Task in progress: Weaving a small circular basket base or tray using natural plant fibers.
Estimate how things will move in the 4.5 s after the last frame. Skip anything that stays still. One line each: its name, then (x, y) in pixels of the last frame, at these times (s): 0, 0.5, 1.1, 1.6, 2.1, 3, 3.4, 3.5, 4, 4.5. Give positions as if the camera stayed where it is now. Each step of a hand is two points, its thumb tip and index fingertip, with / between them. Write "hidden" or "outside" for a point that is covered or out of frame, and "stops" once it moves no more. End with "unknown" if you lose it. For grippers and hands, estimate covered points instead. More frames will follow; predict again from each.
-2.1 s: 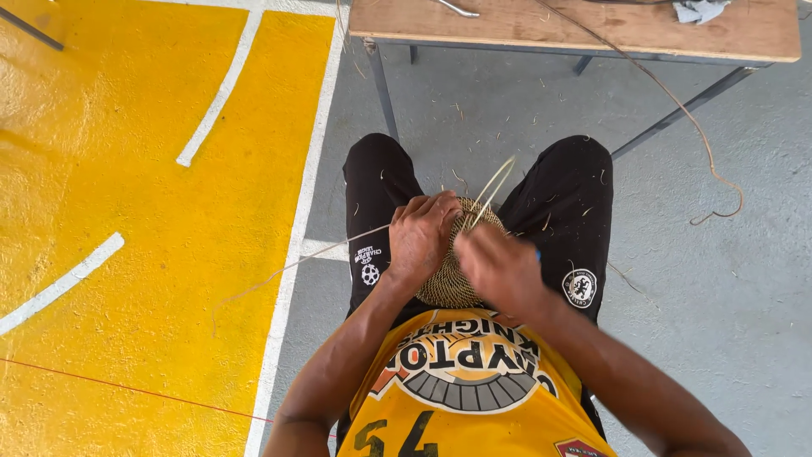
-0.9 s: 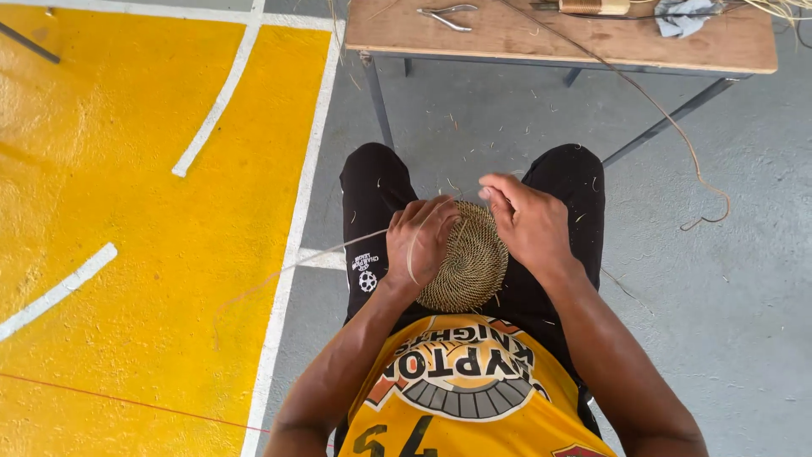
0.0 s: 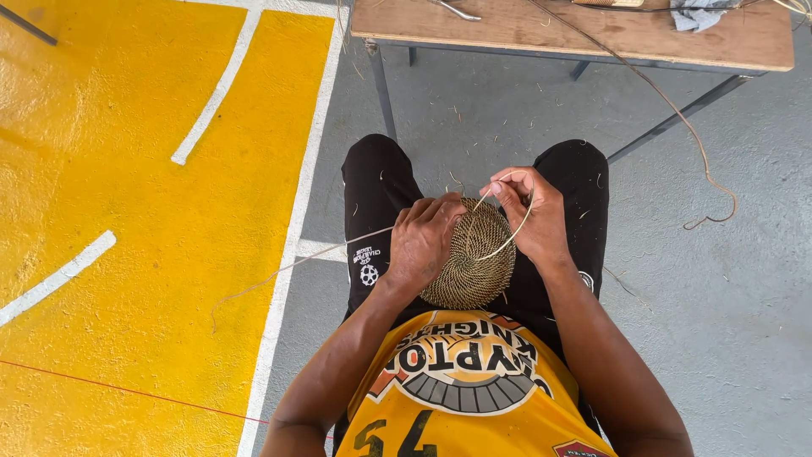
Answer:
pale fiber weaving strip: (519, 226) (492, 227) (521, 139) (486, 160) (472, 209) (498, 212) (499, 212) (500, 212) (488, 211) (499, 194)
left hand: (457, 218)/(460, 208) (456, 217)/(458, 207) (451, 213)/(449, 204) (450, 214)/(450, 208) (451, 219)/(448, 203) (460, 221)/(460, 211) (459, 222)/(461, 211) (460, 221)/(462, 211) (463, 217)/(464, 211) (471, 211)/(466, 209)
right hand: (493, 185)/(495, 180) (475, 208)/(476, 194) (465, 223)/(466, 216) (460, 243)/(462, 228) (445, 257)/(440, 236) (486, 196)/(483, 190) (486, 198)/(482, 192) (486, 199)/(482, 193) (484, 205)/(481, 206) (484, 237)/(486, 229)

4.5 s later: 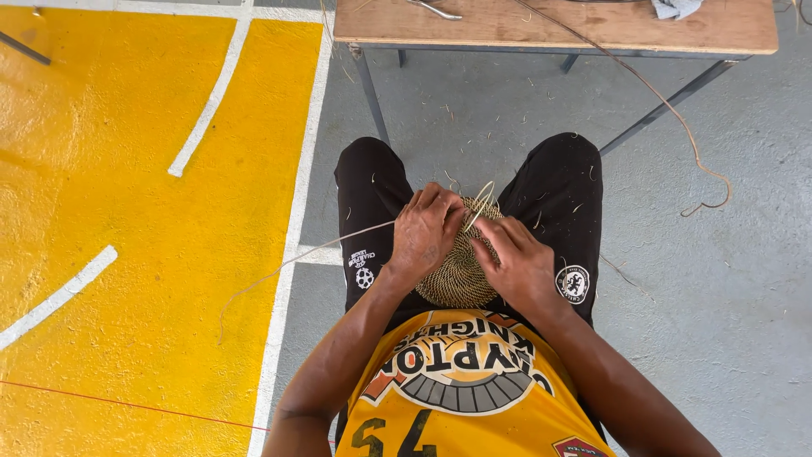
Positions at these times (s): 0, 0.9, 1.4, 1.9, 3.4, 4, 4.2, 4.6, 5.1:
pale fiber weaving strip: (486, 193) (444, 250) (515, 221) (526, 227) (533, 222) (524, 200) (513, 188) (518, 173) (467, 243)
left hand: (460, 210)/(455, 209) (463, 211)/(451, 209) (475, 220)/(462, 207) (468, 227)/(442, 220) (460, 227)/(450, 225) (460, 215)/(452, 204) (461, 215)/(455, 207) (459, 215)/(455, 205) (453, 215)/(451, 205)
right hand: (474, 236)/(475, 228) (456, 284)/(447, 272) (488, 224)/(496, 217) (494, 230)/(503, 229) (497, 226)/(505, 227) (490, 238)/(494, 231) (471, 244)/(476, 235) (481, 233)/(474, 234) (423, 347)/(420, 334)

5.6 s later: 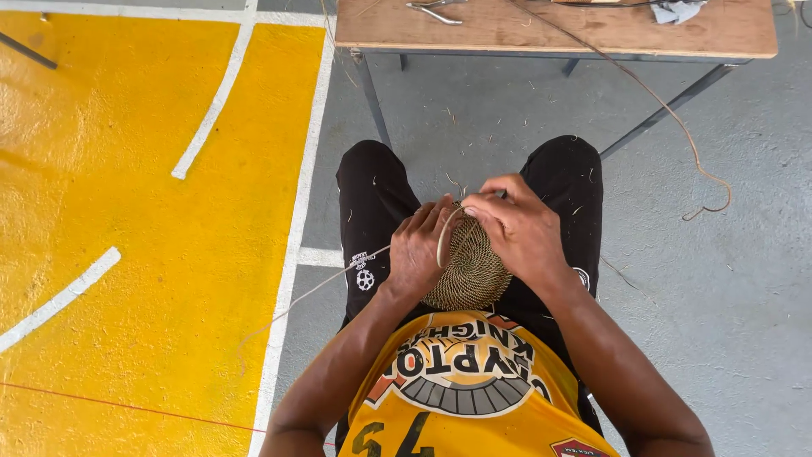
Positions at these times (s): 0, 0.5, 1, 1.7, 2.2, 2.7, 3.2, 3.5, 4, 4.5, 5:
round woven basket base: (467, 259) (469, 258) (467, 258) (459, 260) (456, 260) (454, 260) (452, 256) (450, 264) (461, 262) stops
pale fiber weaving strip: (444, 232) (503, 225) (494, 219) (473, 219) (460, 222) (498, 155) (468, 200) (476, 182) (456, 233) (481, 221) (495, 234)
blue-handled awl: hidden hidden hidden hidden hidden (537, 237) (522, 260) hidden hidden hidden hidden
left hand: (453, 223)/(450, 205) (458, 224)/(450, 209) (456, 222)/(449, 209) (458, 218)/(446, 211) (454, 219)/(441, 219) (440, 216)/(440, 212) (446, 213)/(441, 213) (440, 218)/(443, 214) (448, 225)/(447, 216) (442, 233)/(460, 215) (434, 239)/(458, 211)
right hand: (470, 210)/(469, 199) (483, 209)/(481, 207) (481, 211)/(477, 209) (454, 269)/(449, 263) (461, 259)/(459, 256) (460, 231)/(456, 218) (448, 257)/(453, 251) (454, 242)/(451, 232) (475, 213)/(468, 195) (479, 193)/(468, 190) (479, 197)/(475, 187)

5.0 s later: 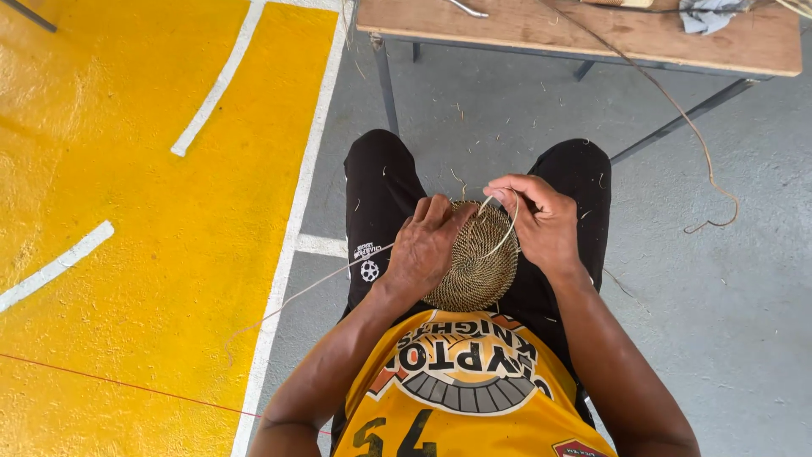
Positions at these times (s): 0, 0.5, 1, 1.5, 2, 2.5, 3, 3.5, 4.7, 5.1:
pale fiber weaving strip: (510, 228) (512, 226) (488, 216) (490, 194) (472, 206) (490, 184) (512, 162) (492, 178) (497, 215) (500, 214)
left hand: (445, 230)/(472, 203) (446, 228)/(471, 200) (447, 220)/(459, 200) (462, 209)/(462, 202) (461, 210)/(452, 208) (445, 207)/(451, 201) (452, 208)/(452, 206) (453, 208)/(449, 207) (462, 215)/(460, 206) (461, 215)/(460, 206)
right hand: (496, 189)/(493, 179) (488, 198)/(485, 188) (474, 204)/(476, 177) (467, 233)/(466, 222) (467, 241)/(460, 230) (479, 250)/(476, 241) (474, 219)/(473, 215) (469, 234)/(461, 233) (484, 199)/(483, 191) (487, 197)/(486, 191)

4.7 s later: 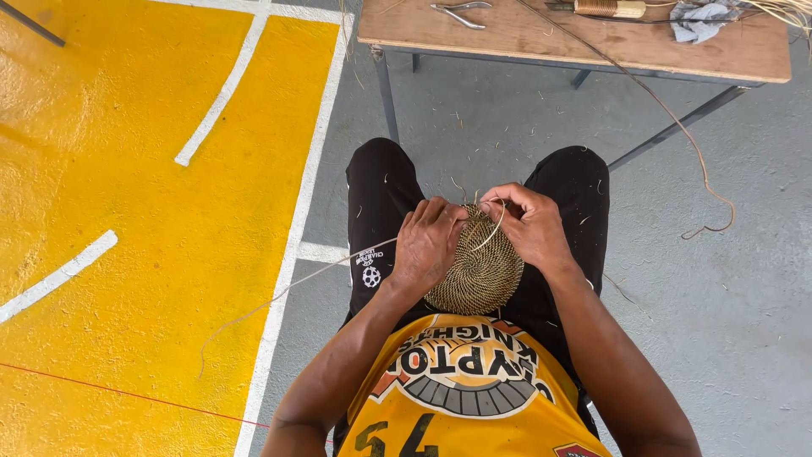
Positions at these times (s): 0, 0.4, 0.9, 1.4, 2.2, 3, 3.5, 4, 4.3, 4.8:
pale fiber weaving strip: (497, 223) (500, 222) (501, 224) (488, 212) (468, 226) (506, 170) (494, 186) (458, 257) (488, 215) (515, 218)
left hand: (463, 223)/(461, 215) (463, 223)/(462, 215) (463, 223)/(461, 216) (461, 219)/(461, 212) (465, 219)/(453, 219) (446, 220)/(457, 210) (452, 216)/(453, 213) (457, 215)/(452, 213) (468, 222)/(464, 216) (468, 226)/(469, 215)
right hand: (485, 208)/(484, 200) (488, 206)/(486, 200) (483, 212)/(481, 208) (492, 208)/(495, 195) (464, 263)/(467, 258) (474, 226)/(475, 217) (462, 258)/(468, 251) (455, 296)/(447, 293) (495, 207)/(491, 191) (497, 198)/(497, 191)

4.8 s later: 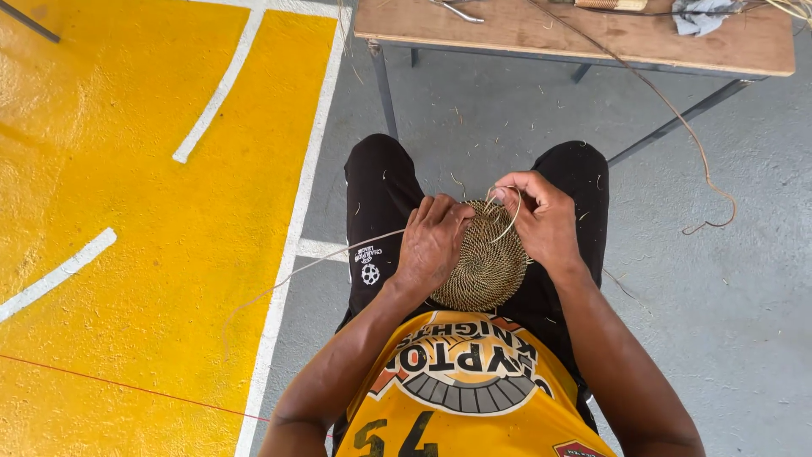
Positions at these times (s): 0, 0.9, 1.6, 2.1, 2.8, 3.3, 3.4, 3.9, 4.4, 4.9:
pale fiber weaving strip: (514, 213) (498, 216) (483, 209) (488, 188) (484, 199) (485, 197) (482, 209) (519, 197) stops
left hand: (467, 222)/(468, 211) (467, 222)/(469, 211) (460, 219)/(468, 206) (456, 221)/(467, 207) (464, 213)/(458, 210) (468, 212)/(459, 210) (465, 210)/(454, 211) (477, 222)/(466, 214) (472, 230)/(447, 223) (468, 223)/(443, 211)
right hand: (496, 193)/(496, 186) (482, 208)/(476, 189) (499, 216)/(505, 204) (476, 222)/(483, 220) (474, 242)/(479, 237) (477, 243)/(481, 241) (483, 245)/(486, 238) (493, 227)/(499, 219) (493, 234)/(501, 230) (498, 235)/(506, 231)

